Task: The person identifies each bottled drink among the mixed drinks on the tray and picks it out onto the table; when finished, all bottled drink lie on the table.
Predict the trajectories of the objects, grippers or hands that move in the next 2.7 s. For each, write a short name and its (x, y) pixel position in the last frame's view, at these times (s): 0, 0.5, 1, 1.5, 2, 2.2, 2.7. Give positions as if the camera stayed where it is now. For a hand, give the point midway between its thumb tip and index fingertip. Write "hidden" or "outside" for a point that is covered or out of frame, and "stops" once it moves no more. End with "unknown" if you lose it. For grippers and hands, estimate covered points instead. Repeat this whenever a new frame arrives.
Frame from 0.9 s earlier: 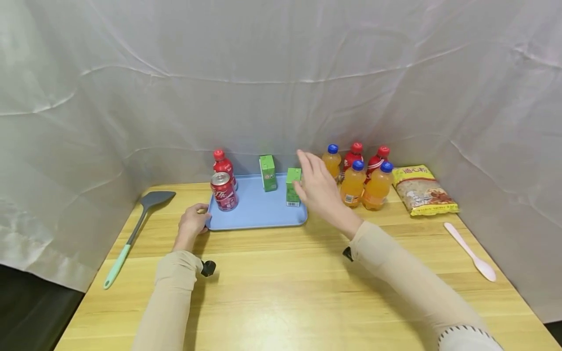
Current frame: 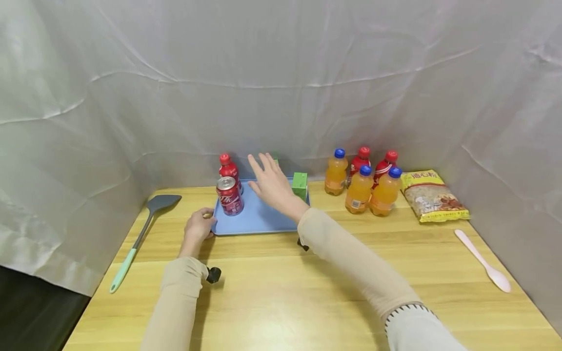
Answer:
red cola bottle with red cap: (229, 172) (229, 172) (228, 172) (233, 172) (235, 160) (236, 157) (249, 148)
right hand: (251, 169) (236, 164) (228, 163) (233, 164) (235, 153) (235, 147) (246, 138)

